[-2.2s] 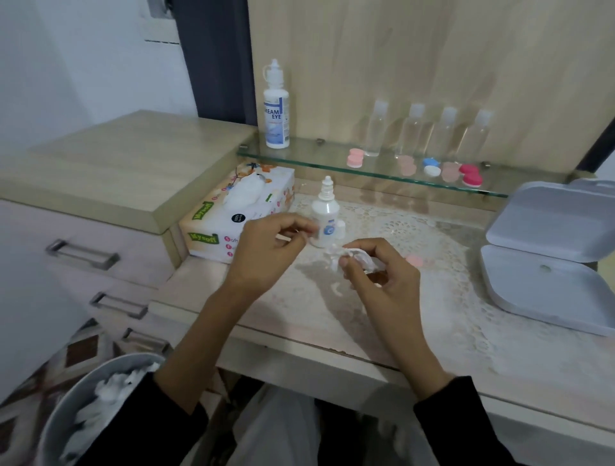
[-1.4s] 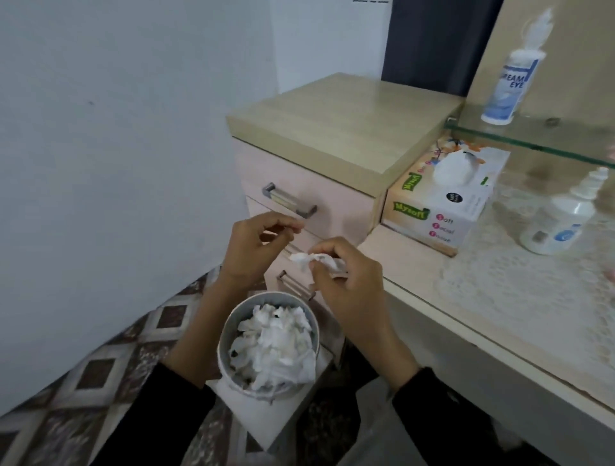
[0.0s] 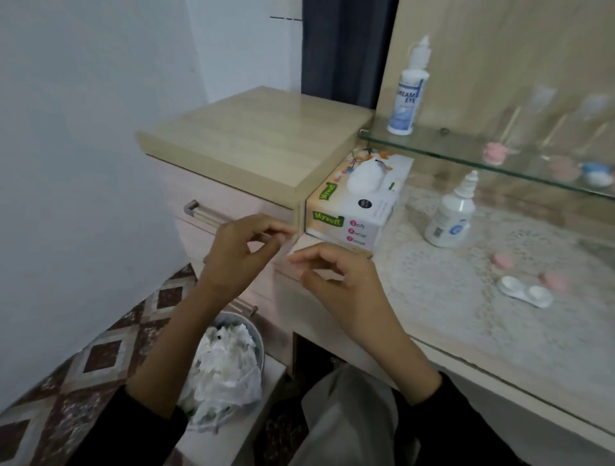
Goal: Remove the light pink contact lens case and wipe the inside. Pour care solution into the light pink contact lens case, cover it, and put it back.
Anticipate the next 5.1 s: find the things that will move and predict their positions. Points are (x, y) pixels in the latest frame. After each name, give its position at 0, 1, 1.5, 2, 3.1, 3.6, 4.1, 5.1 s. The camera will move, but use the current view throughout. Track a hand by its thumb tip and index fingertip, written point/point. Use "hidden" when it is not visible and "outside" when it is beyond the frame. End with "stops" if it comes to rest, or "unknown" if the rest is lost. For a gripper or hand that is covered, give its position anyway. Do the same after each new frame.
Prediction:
small white solution bottle: (453, 215) (453, 215) (452, 208) (462, 253) (474, 256) (475, 257) (477, 257) (499, 265)
white lens case base: (525, 292) (554, 294) (548, 294) (553, 294) stops
left hand: (280, 235)/(294, 229) (517, 288)/(515, 269) (476, 230)/(451, 200) (459, 270)/(473, 231) (462, 258)/(490, 240) (464, 261)/(491, 241) (459, 261)/(484, 244) (491, 274)/(516, 251)
right hand: (304, 269)/(289, 261) (539, 297)/(543, 282) (531, 297)/(538, 284) (533, 298)/(539, 289) (535, 298)/(539, 289) (535, 297)/(538, 289) (534, 297)/(540, 291) (531, 297)/(536, 287)

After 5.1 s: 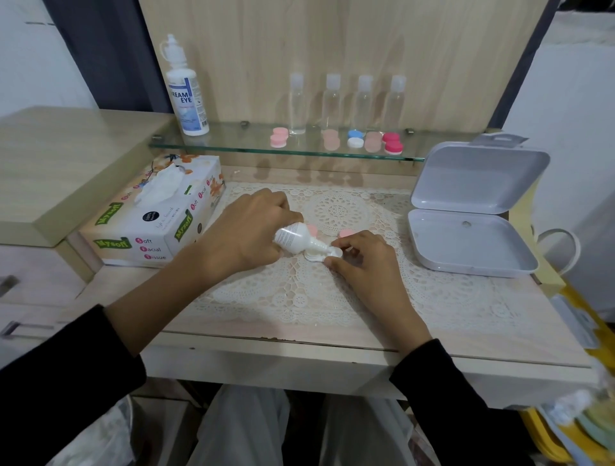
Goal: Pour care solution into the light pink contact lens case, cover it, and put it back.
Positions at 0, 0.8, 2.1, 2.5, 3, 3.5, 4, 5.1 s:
small white solution bottle: (293, 237) (296, 235) (242, 212) (231, 216) stops
light pink lens case cap: (311, 231) (311, 231) (311, 231) (311, 231) (311, 231) (309, 235) (312, 247) (314, 251)
left hand: (288, 248)/(304, 221) (281, 241)/(299, 218) (259, 224)/(240, 200) (253, 228)/(232, 203) (284, 242)/(291, 222) (295, 235)/(318, 224) (310, 249)/(323, 236) (317, 256)/(321, 239)

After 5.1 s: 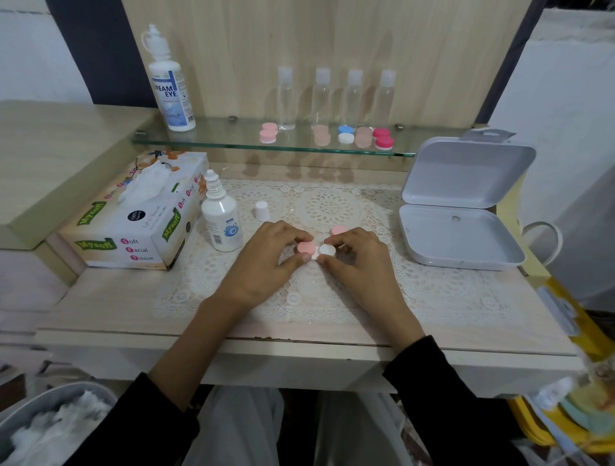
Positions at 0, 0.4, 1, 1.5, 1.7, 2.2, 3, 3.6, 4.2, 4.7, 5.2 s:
light pink lens case cap: (338, 231) (338, 231) (338, 231) (338, 231) (338, 231) (337, 235) (327, 248) stops
right hand: (319, 253)/(323, 242) (319, 253)/(324, 242) (319, 253)/(323, 240) (318, 255)/(319, 241) (318, 258)/(324, 239) (345, 245)/(334, 231) (339, 257)/(318, 243) (315, 253)/(321, 232) (316, 254)/(327, 245) (321, 253)/(320, 240) (319, 253)/(322, 243)

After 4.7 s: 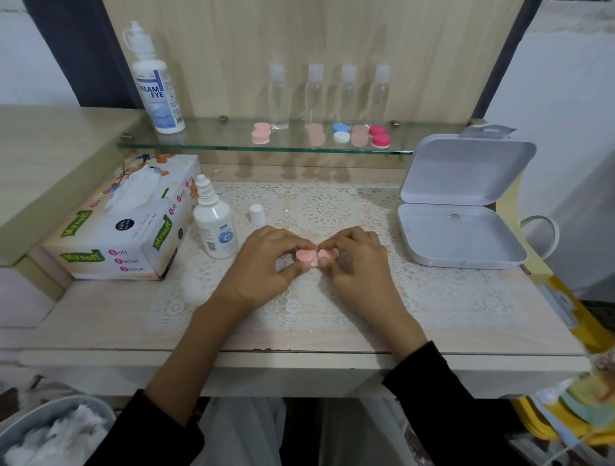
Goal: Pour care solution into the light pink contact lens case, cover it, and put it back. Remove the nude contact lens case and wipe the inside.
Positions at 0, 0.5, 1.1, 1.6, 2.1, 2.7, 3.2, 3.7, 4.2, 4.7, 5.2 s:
white lens case base: (316, 260) (315, 260) (315, 252) (309, 205) (288, 136) stops
light pink lens case cap: (306, 256) (305, 255) (312, 239) (307, 194) (287, 126) stops
light pink lens case cap: (326, 255) (325, 253) (321, 253) (313, 205) (288, 133) stops
translucent lens case base: (317, 140) (317, 140) (317, 140) (317, 140) hidden hidden (316, 137) (319, 239) (312, 259) stops
nude lens case cap: (315, 129) (315, 129) (315, 129) (315, 129) hidden hidden (312, 128) (310, 233) (303, 254) stops
nude lens case cap: (317, 137) (317, 137) (317, 137) (317, 137) hidden hidden (317, 135) (327, 236) (322, 255) stops
left hand: (312, 262)/(316, 245) (309, 263)/(312, 245) (293, 267)/(289, 244) (291, 265)/(291, 243) (289, 264)/(293, 242) (289, 262)/(290, 239) (290, 263)/(290, 241) (290, 265)/(292, 241) (296, 263)/(294, 236) (310, 259)/(314, 240) (314, 262)/(301, 244)
right hand: (319, 257)/(318, 244) (317, 257)/(320, 247) (314, 257)/(323, 250) (302, 207)/(317, 203) (287, 134)/(299, 131) (290, 137)/(320, 127) (313, 130)/(325, 117) (321, 235)/(319, 217) (315, 260)/(313, 242) stops

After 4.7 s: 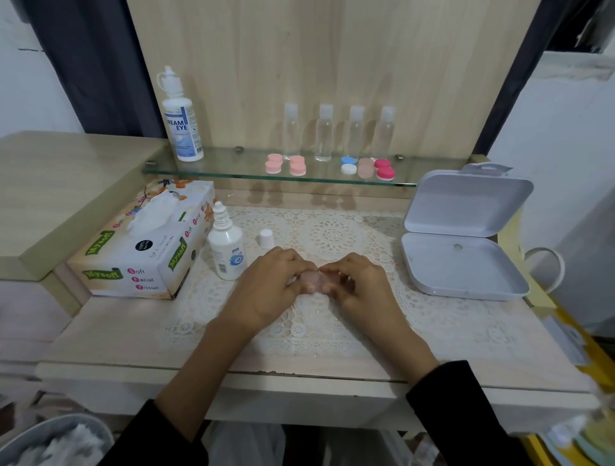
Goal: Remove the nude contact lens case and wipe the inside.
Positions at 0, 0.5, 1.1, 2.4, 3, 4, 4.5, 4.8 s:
nude lens case cap: (310, 281) (309, 280) (309, 279) (303, 254) hidden (306, 259) stops
left hand: (316, 284)/(320, 265) (319, 287)/(307, 269) (313, 289)/(317, 268) (310, 256)/(305, 245) (319, 276)/(315, 258) (314, 285)/(315, 266) stops
right hand: (321, 283)/(316, 265) (320, 283)/(319, 265) (320, 285)/(318, 265) (317, 283)/(317, 265) (316, 283)/(317, 265) (310, 285)/(325, 273) (326, 286)/(317, 271) (305, 284)/(329, 268)

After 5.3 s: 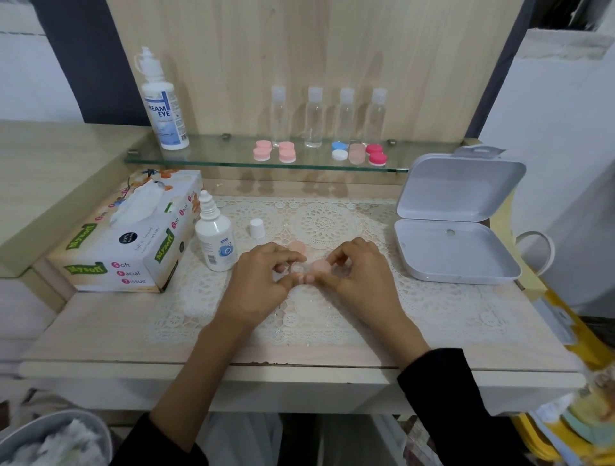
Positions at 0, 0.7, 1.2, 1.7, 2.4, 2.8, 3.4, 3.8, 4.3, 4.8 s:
translucent lens case base: (307, 273) (309, 269) (309, 268) (310, 266) (334, 255) (401, 228) (437, 238) (437, 237) (350, 249) (318, 270)
nude lens case cap: (320, 267) (329, 246) (318, 246) stops
left hand: (313, 274)/(307, 253) (307, 275)/(306, 254) (307, 274)/(306, 254) (305, 271)/(290, 233) (304, 266)/(290, 235) (306, 268)/(291, 239) (303, 267)/(291, 239) (304, 267)/(291, 238) (299, 264)/(291, 239) (290, 260)/(290, 238)
right hand: (298, 273)/(326, 260) (332, 248)/(325, 238) (318, 249)/(317, 232) (309, 273)/(319, 257) (334, 260)/(343, 251) (399, 236)/(414, 231) (433, 247)/(436, 235) (428, 244)/(438, 233) (350, 250)/(357, 246) (323, 273)/(330, 259)

